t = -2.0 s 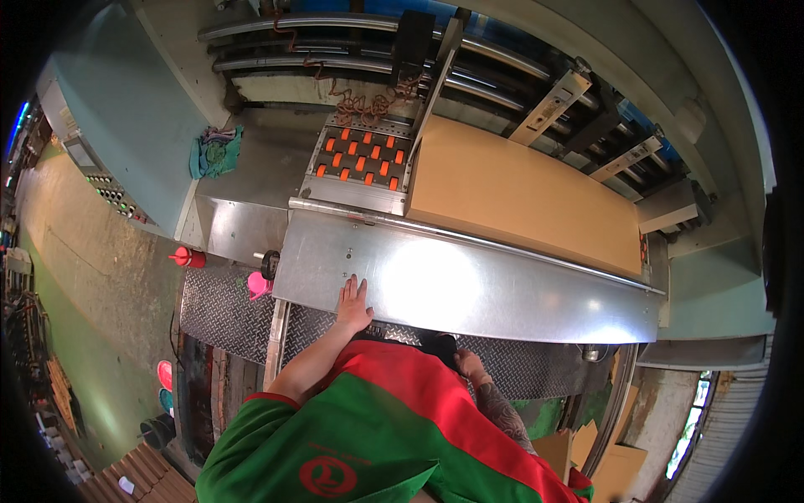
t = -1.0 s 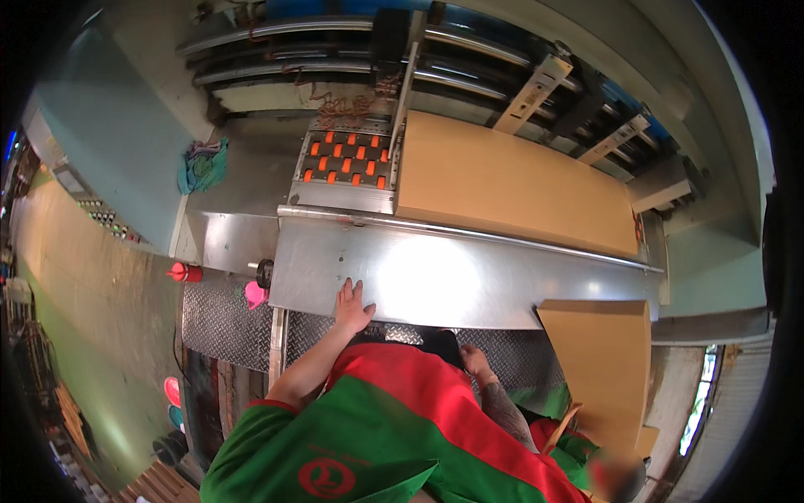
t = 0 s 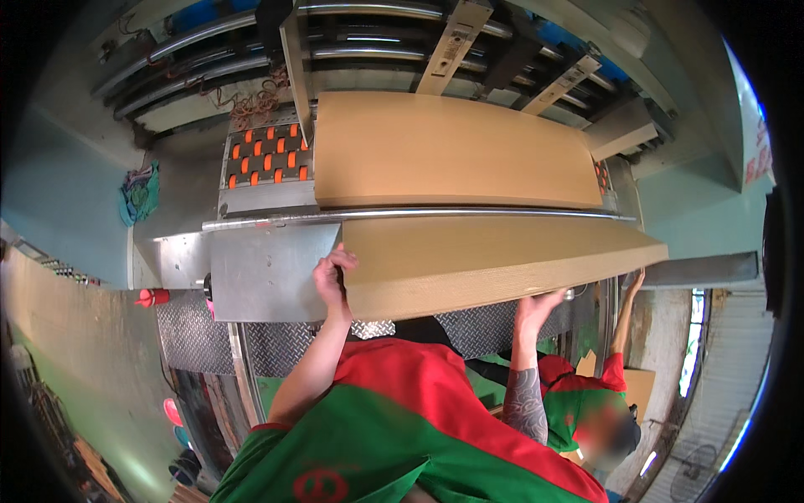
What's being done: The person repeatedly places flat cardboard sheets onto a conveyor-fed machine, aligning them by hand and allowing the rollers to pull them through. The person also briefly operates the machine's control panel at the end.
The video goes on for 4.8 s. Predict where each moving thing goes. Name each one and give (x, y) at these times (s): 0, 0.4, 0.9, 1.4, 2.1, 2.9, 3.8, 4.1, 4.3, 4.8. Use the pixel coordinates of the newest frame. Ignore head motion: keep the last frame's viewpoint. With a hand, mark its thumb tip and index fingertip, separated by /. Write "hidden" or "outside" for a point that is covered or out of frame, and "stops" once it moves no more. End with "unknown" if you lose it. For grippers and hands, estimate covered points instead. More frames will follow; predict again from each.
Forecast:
thick stack of brown cardboard sheets: (484, 264) (490, 249) (495, 251) (487, 238) (466, 261) (467, 253) (473, 245) (475, 249) stops
left hand: (322, 257)/(352, 269) (314, 247)/(345, 245) (286, 265)/(318, 262) (302, 253)/(317, 218) (273, 268)/(291, 228) (283, 258)/(317, 222) (281, 253)/(295, 204) (280, 265)/(300, 215) (285, 297)/(300, 253) (293, 298)/(314, 260)
right hand: (522, 275)/(562, 271) (547, 268)/(566, 229) (534, 265)/(546, 230) (534, 250)/(545, 209) (516, 269)/(532, 219) (505, 265)/(526, 223) (510, 258)/(529, 215) (511, 262)/(531, 220) (511, 266)/(531, 222) (504, 275)/(520, 231)

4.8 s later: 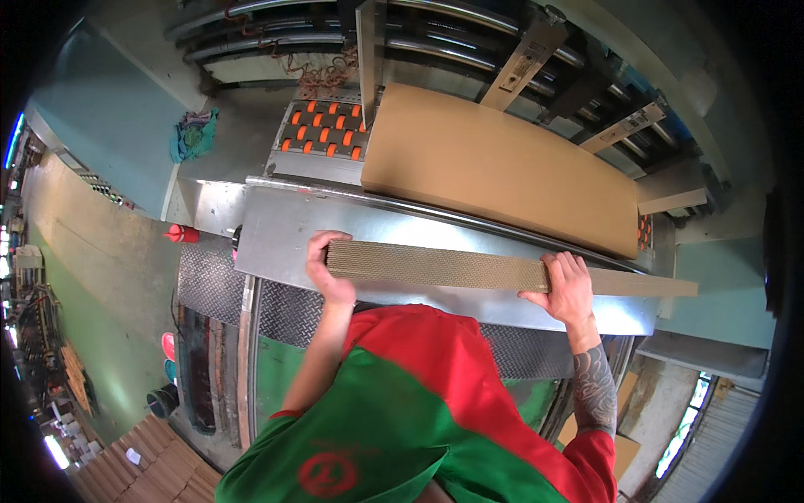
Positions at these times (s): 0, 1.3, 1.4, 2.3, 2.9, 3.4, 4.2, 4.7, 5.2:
thick stack of brown cardboard sheets: (502, 272) (468, 248) (472, 248) (506, 241) (511, 189) (503, 184) (502, 184) (507, 193) (508, 188)
left hand: (310, 263)/(340, 234) (222, 281)/(227, 240) (225, 279)/(231, 240) (345, 283)/(357, 286) (352, 173)/(360, 182) (366, 164)/(359, 174) (351, 182)/(358, 183) (358, 178)/(372, 176) (355, 176)/(369, 176)
right hand: (519, 298)/(546, 260) (585, 290)/(574, 271) (584, 291)/(573, 272) (593, 288)/(573, 294) (584, 231)/(570, 234) (571, 230)/(564, 231) (582, 252)/(570, 243) (584, 247)/(575, 232) (587, 247)/(576, 235)

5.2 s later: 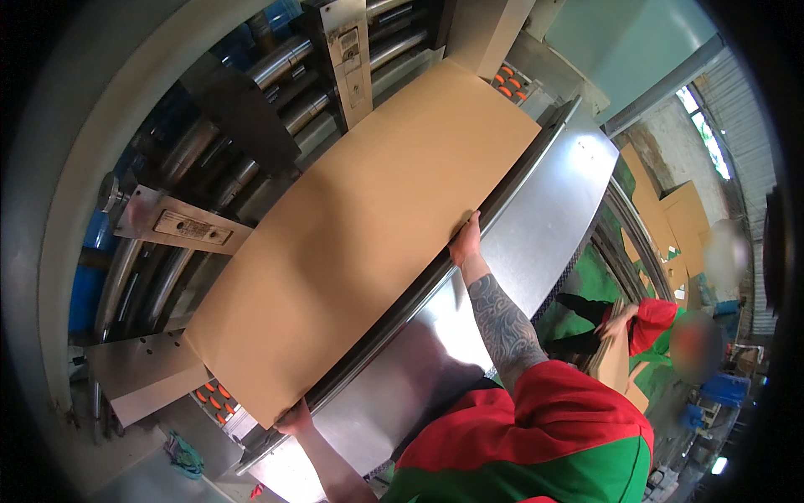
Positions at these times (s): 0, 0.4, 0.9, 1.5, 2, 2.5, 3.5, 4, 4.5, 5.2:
thick stack of brown cardboard sheets: (358, 236) (356, 236) (339, 233) stops
thinner stack of brown cardboard sheets: (612, 358) (612, 358) (612, 358) (612, 358) (566, 305) (552, 351) (447, 444) outside outside outside
left hand: (267, 414)/(273, 394) (266, 410)/(277, 390) (294, 402)/(304, 397) (363, 406)/(371, 399) (391, 398)/(387, 393) (402, 385)/(409, 377) (318, 484)/(315, 473) outside outside (275, 502)/(268, 487)
right hand: (477, 210)/(454, 206) (460, 209)/(445, 209) (427, 312)/(434, 296) (466, 419)/(467, 412) (530, 354)/(525, 352) (506, 392)/(497, 385) (514, 385)/(500, 378) (522, 383)/(496, 365) (463, 361)/(424, 357) (523, 354)/(515, 332)

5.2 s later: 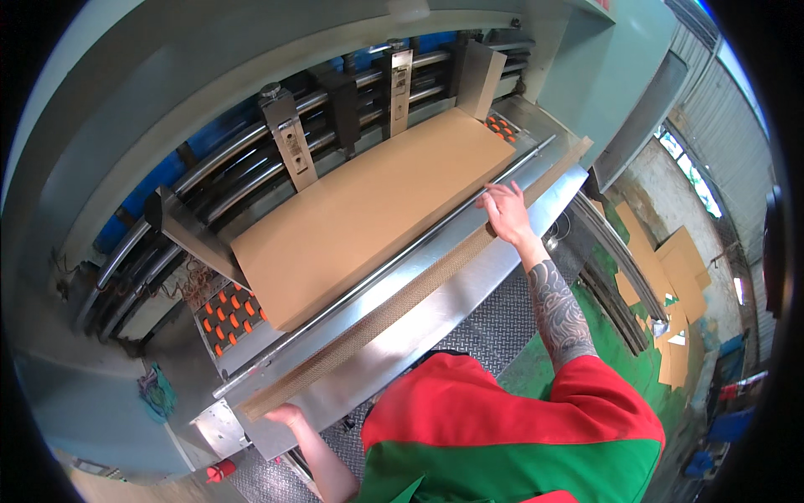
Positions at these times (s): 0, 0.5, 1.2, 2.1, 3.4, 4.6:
thinner stack of brown cardboard sheets: (425, 284) (376, 289) (361, 315) (420, 291) (383, 318) (407, 281)
left hand: (249, 404)/(249, 387) (248, 377)/(260, 347) (212, 451)/(213, 448) (149, 476)/(149, 469) (296, 416)/(260, 386) (272, 395)/(262, 380)
right hand: (487, 198)/(483, 195) (456, 215)/(446, 192) (372, 322)/(344, 302) (421, 299)/(410, 274) (355, 359)/(329, 333) (431, 270)/(434, 241)

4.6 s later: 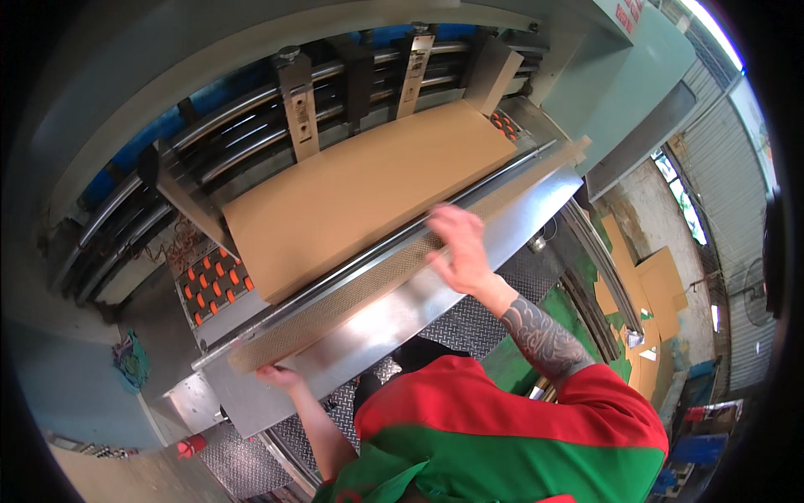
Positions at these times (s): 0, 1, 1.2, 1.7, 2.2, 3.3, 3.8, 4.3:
thinner stack of brown cardboard sheets: (408, 262) (439, 188) (427, 183) (415, 133) (391, 119) (396, 112) (415, 124) (402, 134)
left hand: (257, 369)/(246, 353) (259, 358)/(266, 360) (291, 399)/(301, 400) (307, 349)/(315, 342) (289, 318)/(296, 313) (269, 277)/(280, 274) (271, 299)/(277, 286) (269, 287)/(278, 274)
right hand: (437, 252)/(444, 224) (490, 236)/(481, 247) (493, 234)/(485, 245) (484, 207)/(476, 216) (474, 193)/(469, 198) (456, 174)/(450, 180) (478, 180)/(463, 187) (471, 177)/(459, 175)

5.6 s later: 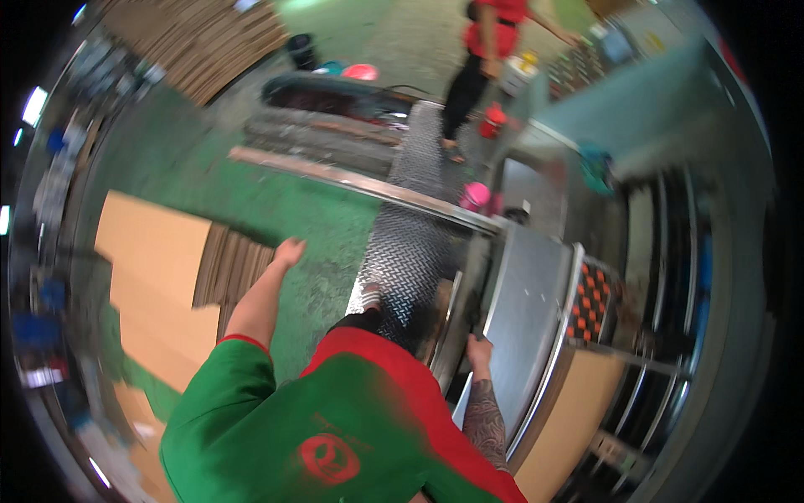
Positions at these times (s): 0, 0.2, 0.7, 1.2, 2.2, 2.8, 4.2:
left hand: (304, 244)/(298, 244) (314, 253)/(313, 257) (290, 353)/(291, 361) (249, 226)/(245, 230) (218, 239)/(196, 268) (189, 230)/(186, 242) (247, 51)/(249, 54)
right hand: (468, 335)/(479, 340) (474, 326)/(481, 335) (469, 222)/(483, 217) (317, 133)/(318, 120) (258, 162)/(256, 168) (255, 176)/(261, 177) (305, 42)/(310, 44)

